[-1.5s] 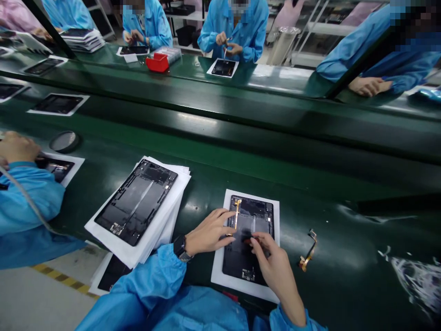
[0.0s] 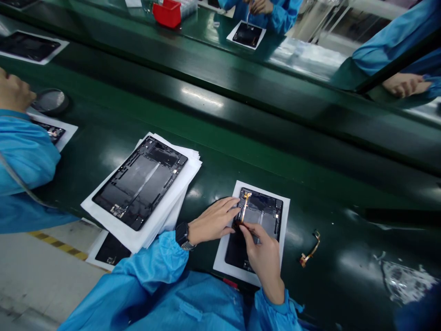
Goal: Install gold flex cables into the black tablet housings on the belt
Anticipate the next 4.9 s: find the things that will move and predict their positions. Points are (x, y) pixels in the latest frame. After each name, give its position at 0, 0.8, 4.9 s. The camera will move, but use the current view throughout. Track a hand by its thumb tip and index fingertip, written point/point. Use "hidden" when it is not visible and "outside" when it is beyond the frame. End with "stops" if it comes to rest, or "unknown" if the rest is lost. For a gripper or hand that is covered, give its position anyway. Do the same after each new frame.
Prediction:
gold flex cable: (245, 206) (244, 204) (220, 115)
gold flex cable: (311, 250) (311, 250) (331, 291)
thin orange and black pick tool: (243, 223) (238, 221) outside
left hand: (233, 231)/(244, 212) (233, 230)/(244, 211) (251, 190)/(249, 190)
right hand: (244, 228)/(241, 226) (241, 225)/(237, 225) (380, 324)/(364, 299)

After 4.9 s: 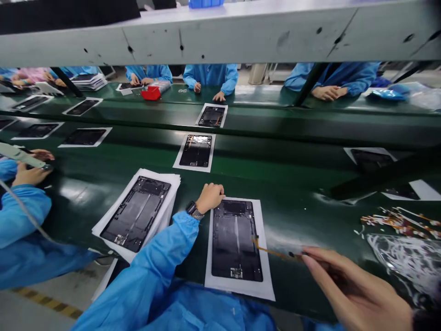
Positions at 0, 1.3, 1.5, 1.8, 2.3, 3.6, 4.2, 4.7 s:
gold flex cable: (276, 252) (216, 216) (216, 217) stops
left hand: (226, 196)/(225, 196) (214, 230)/(218, 228) (214, 230)/(218, 230) (214, 229)/(219, 229) (216, 229)/(218, 228) (215, 232)/(220, 228) (215, 234)/(221, 230) (218, 238)/(222, 235)
right hand: (297, 259)/(295, 249) (214, 208)/(216, 207) (215, 210)/(217, 208) (216, 209)/(216, 209) (217, 209)/(216, 212) (217, 210)/(222, 207) stops

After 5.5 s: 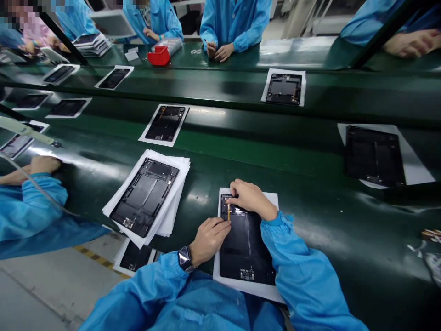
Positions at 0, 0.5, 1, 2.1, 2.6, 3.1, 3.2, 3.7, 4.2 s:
thin orange and black pick tool: hidden hidden (244, 229) (227, 228) (225, 231) (225, 232) (225, 232) (223, 233) (252, 233)
left hand: (227, 231)/(232, 229) (226, 233)/(231, 223) (222, 238)/(230, 229) (220, 230)/(227, 214) (223, 249)/(228, 210) (222, 249)/(228, 211) (222, 250)/(228, 211) (223, 250)/(229, 212) (225, 248)/(229, 233)
right hand: (228, 201)/(234, 196) (245, 197)/(233, 198) (240, 219)/(248, 225) (232, 235)/(225, 236) (232, 238)/(222, 233) (226, 235)/(220, 237) (228, 234)/(221, 234) (241, 245)/(233, 238) (262, 237)/(261, 230)

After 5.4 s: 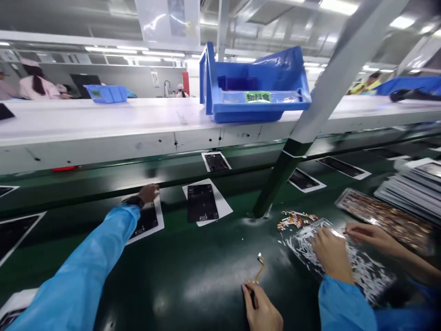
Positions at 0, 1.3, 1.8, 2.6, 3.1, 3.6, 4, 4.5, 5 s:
black tablet housing on white sheet: (143, 217) (84, 239) stops
black tablet housing on white sheet: (202, 202) hidden (172, 273) (194, 310) stops
gold flex cable: (259, 270) hidden hidden (169, 299) (172, 270) (173, 271) (171, 276) (171, 274) (173, 270)

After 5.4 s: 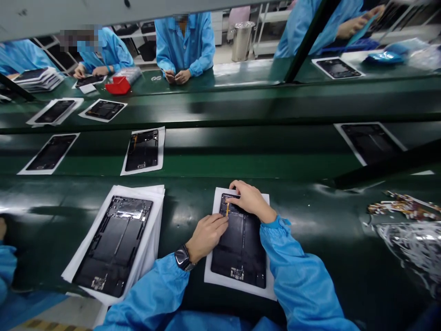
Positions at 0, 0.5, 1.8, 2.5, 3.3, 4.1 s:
thin orange and black pick tool: hidden hidden (239, 233) (242, 233) (235, 232) (223, 233)
left hand: (225, 227)/(229, 225) (225, 228)/(229, 226) (223, 241)/(228, 228) (220, 238)/(226, 228) (216, 238)/(220, 224) (216, 241)/(216, 226)
right hand: (229, 200)/(231, 191) (229, 200)/(231, 191) (244, 232)/(245, 231) (247, 231)/(247, 229) (234, 235)/(233, 231) (222, 234)/(220, 232)

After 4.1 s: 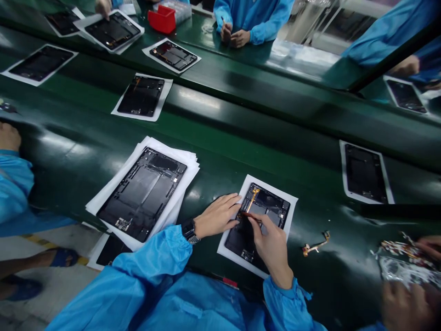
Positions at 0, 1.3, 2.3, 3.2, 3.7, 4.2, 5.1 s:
black tablet housing on white sheet: (258, 228) (258, 228) (251, 152) (229, 126) stops
black tablet housing on white sheet: (365, 173) (365, 173) (365, 173) (364, 166) (324, 208) (275, 258) (265, 238)
gold flex cable: (252, 200) (252, 198) (225, 139) (212, 118) stops
gold flex cable: (316, 246) (316, 246) (335, 245) (386, 276) hidden hidden (255, 202)
thin orange and black pick tool: (251, 217) (245, 213) (308, 252) hidden hidden hidden hidden
left hand: (238, 221)/(243, 208) (237, 222)/(242, 208) (259, 126)/(256, 120) (369, 195)/(369, 185) (309, 221)/(306, 219) (251, 264)/(248, 252) (251, 217)/(250, 220)
right hand: (251, 218)/(246, 215) (244, 213)/(243, 215) (314, 252)/(306, 244) (389, 277)/outside unknown

